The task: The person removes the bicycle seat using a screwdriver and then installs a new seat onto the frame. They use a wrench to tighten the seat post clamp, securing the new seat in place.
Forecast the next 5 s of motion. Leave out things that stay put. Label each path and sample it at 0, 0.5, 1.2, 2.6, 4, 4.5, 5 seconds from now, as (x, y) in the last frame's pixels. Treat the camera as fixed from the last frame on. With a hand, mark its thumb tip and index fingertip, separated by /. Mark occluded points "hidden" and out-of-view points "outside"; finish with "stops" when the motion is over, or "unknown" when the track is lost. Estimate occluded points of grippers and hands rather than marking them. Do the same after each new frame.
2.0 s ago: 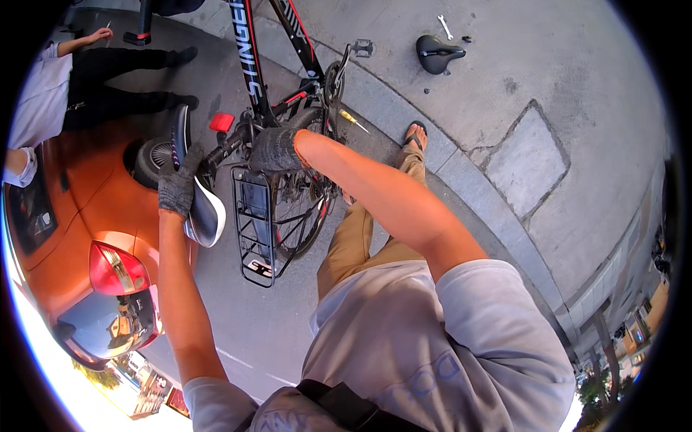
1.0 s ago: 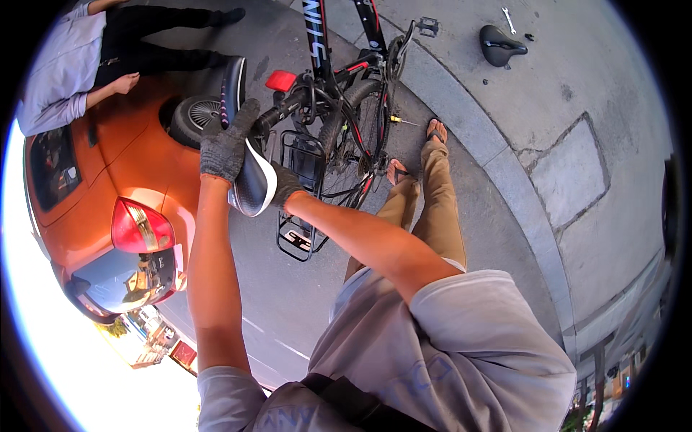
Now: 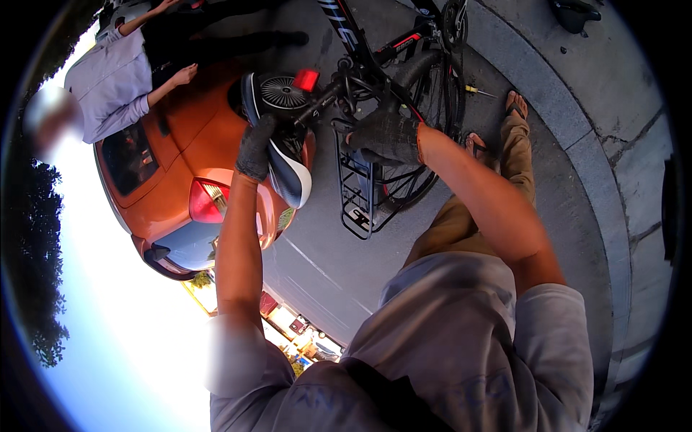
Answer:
black and white bicycle saddle: (279, 154) (271, 161) (285, 155) (303, 150) (303, 140) (308, 144) (298, 150)
long metal hex key: hidden hidden hidden hidden (411, 190) (432, 152) (420, 131)
left hand: (268, 117)/(284, 110) (254, 121)/(277, 117) (279, 121)/(291, 118) (297, 104)/(300, 101) (295, 99)/(294, 97) (304, 111)/(285, 103) (301, 107)/(278, 96)
right hand: (365, 152)/(362, 148) (361, 153)/(353, 149) (359, 129)/(342, 126) (337, 144)/(337, 125) (440, 200)/(439, 205) (463, 181)/(454, 165) (456, 154)/(454, 146)

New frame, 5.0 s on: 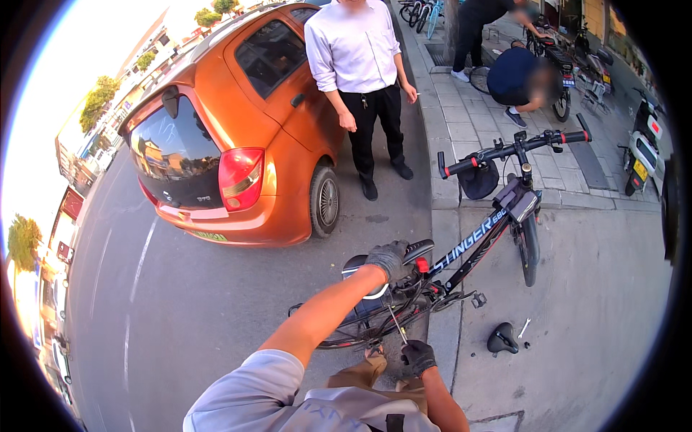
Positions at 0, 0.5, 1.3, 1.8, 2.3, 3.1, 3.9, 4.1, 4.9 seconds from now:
long metal hex key: (397, 324) (409, 327) (393, 292) (390, 288) (384, 283) (385, 285) (394, 291) stops
left hand: (412, 269)/(405, 248) (407, 309)/(400, 309) (386, 277)/(385, 282) (385, 275)/(383, 269) (383, 275)/(382, 270) (386, 278)/(384, 274) (392, 286)/(395, 282) (386, 288)/(391, 282) (388, 280)/(389, 279)
right hand: (403, 348)/(402, 345) (417, 338)/(414, 333) (407, 306)/(400, 314) (400, 300)/(391, 303) (390, 299)/(385, 299) (396, 302)/(393, 299) (401, 306)/(400, 302) (402, 310)/(395, 309) (411, 299)/(401, 303)

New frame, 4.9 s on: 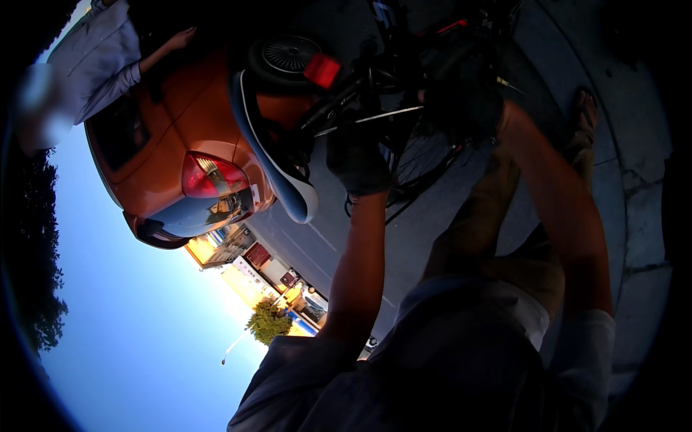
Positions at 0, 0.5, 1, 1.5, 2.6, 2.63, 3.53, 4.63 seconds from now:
black and white bicycle saddle: (272, 162) (272, 162) (272, 162) (272, 162) (283, 171) (284, 168) (313, 135) (284, 165)
long metal hex key: (373, 118) (381, 111) (381, 121) (379, 113) (379, 115) (375, 117) (396, 107) hidden
left hand: (349, 122)/(356, 111) (353, 125)/(355, 111) (353, 127)/(349, 116) (359, 123)/(352, 110) (350, 117)/(346, 101) (354, 113)/(347, 99) (373, 102)/(357, 86) (306, 128)/(288, 135)
right hand: (422, 99)/(421, 110) (432, 111)/(432, 108) (423, 115)/(418, 94) (434, 107)/(427, 97) (250, 69)/(284, 64) (248, 74)/(282, 68) (281, 23)/(311, 37) (243, 114)/(238, 79)

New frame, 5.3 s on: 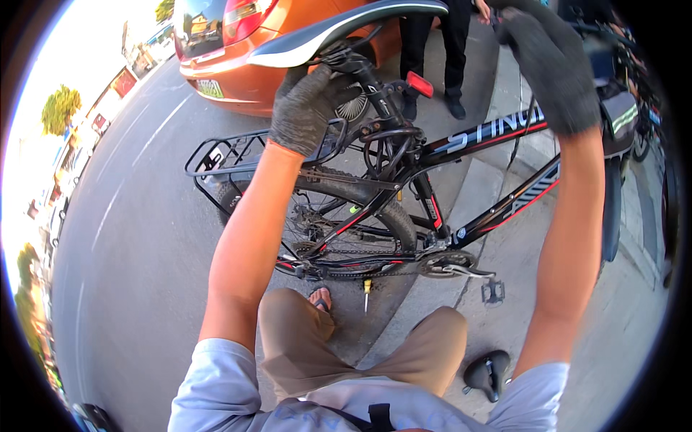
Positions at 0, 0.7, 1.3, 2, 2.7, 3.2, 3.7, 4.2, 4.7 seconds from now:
long metal hex key: (523, 127) (363, 141) (361, 141) (361, 139) (361, 136) (364, 136) (364, 135) (356, 141) (359, 142)
left hand: (320, 70)/(333, 53) (354, 103)/(364, 107) (359, 92)/(363, 94) (358, 93)/(363, 99) (360, 99)/(362, 98) (357, 97)/(363, 97) (356, 96)/(362, 100) (349, 96)/(352, 97) (352, 101)/(354, 101)
right hand: (516, 15)/(499, 9) (393, 183)/(389, 170) (369, 183)/(372, 176) (391, 181)/(369, 180) (369, 189)/(378, 172) (371, 185)/(373, 181) (368, 186)/(369, 177) (381, 181)/(355, 186) (360, 195)/(355, 192)

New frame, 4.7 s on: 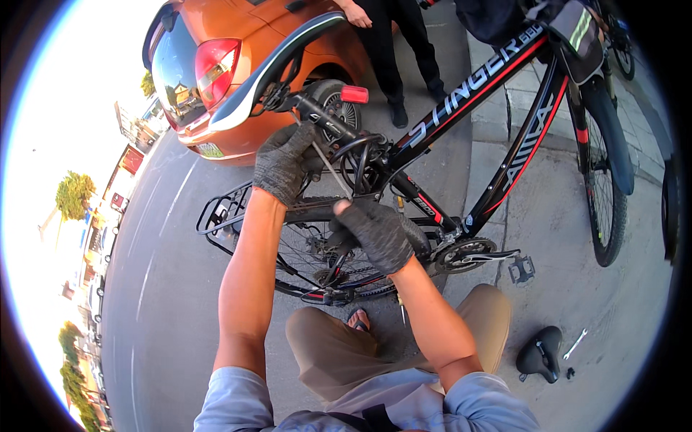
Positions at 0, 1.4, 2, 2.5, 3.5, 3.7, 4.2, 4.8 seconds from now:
black and white bicycle saddle: (268, 70) (289, 81) (282, 81) (281, 83) (573, 296) (570, 304) (561, 306) (561, 306)
wide black padded saddle: (541, 354) (541, 354) (541, 354) (541, 354) (541, 354) (541, 354) (545, 346) (534, 340)
long metal hex key: (328, 164) (396, 151) (387, 107) (379, 110) (552, 386) hidden hidden hidden
left hand: (308, 131)/(313, 130) (298, 94)/(295, 86) (293, 90)/(289, 85) (274, 105)/(275, 93) (276, 161)/(284, 155) (271, 159)/(280, 151) (282, 188)/(286, 166) (306, 157)/(302, 146)
right hand: (341, 211)/(340, 210) (442, 169)/(446, 130) (329, 14)/(341, 35) (334, 11)/(335, 32) (604, 335)/(599, 330) (586, 328)/(583, 327) (553, 373)/(551, 351) (527, 361)/(544, 339)

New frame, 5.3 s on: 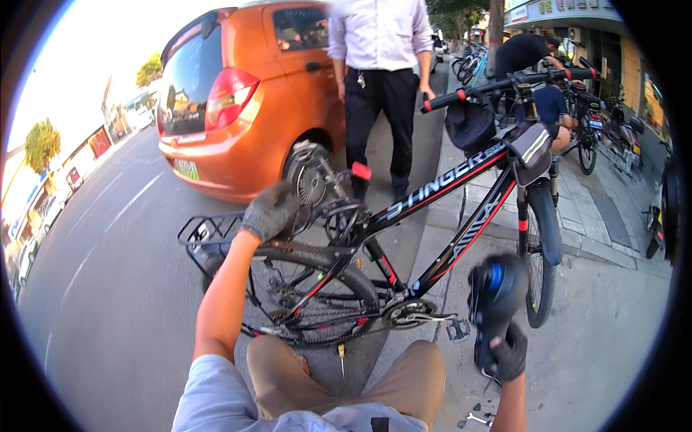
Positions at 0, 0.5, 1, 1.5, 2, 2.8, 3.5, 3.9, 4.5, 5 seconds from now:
wide black padded saddle: (496, 302) (363, 104) (321, 110) (269, 146) (280, 137) (285, 127) (277, 129) (278, 134) (276, 131) (282, 129)
long metal hex key: hidden hidden hidden hidden hidden (379, 174) (373, 167) (368, 174) (342, 186) (345, 216)
left hand: (297, 200)/(289, 185) (293, 143)/(289, 120) (283, 149)/(275, 130) (281, 169)/(273, 152) (281, 168)/(269, 151) (294, 158)/(299, 151) (293, 156)/(304, 152) (289, 160)/(302, 155) (290, 145)/(301, 148) (295, 152)/(298, 150)
right hand: (494, 341)/(497, 322) (390, 140)/(393, 106) (346, 120)/(349, 93) (346, 118)/(333, 96) (346, 116)/(363, 89) (354, 82)/(346, 98) (341, 89)/(336, 104) (339, 97)/(335, 111) (333, 113)/(331, 125) (328, 136)/(324, 147)

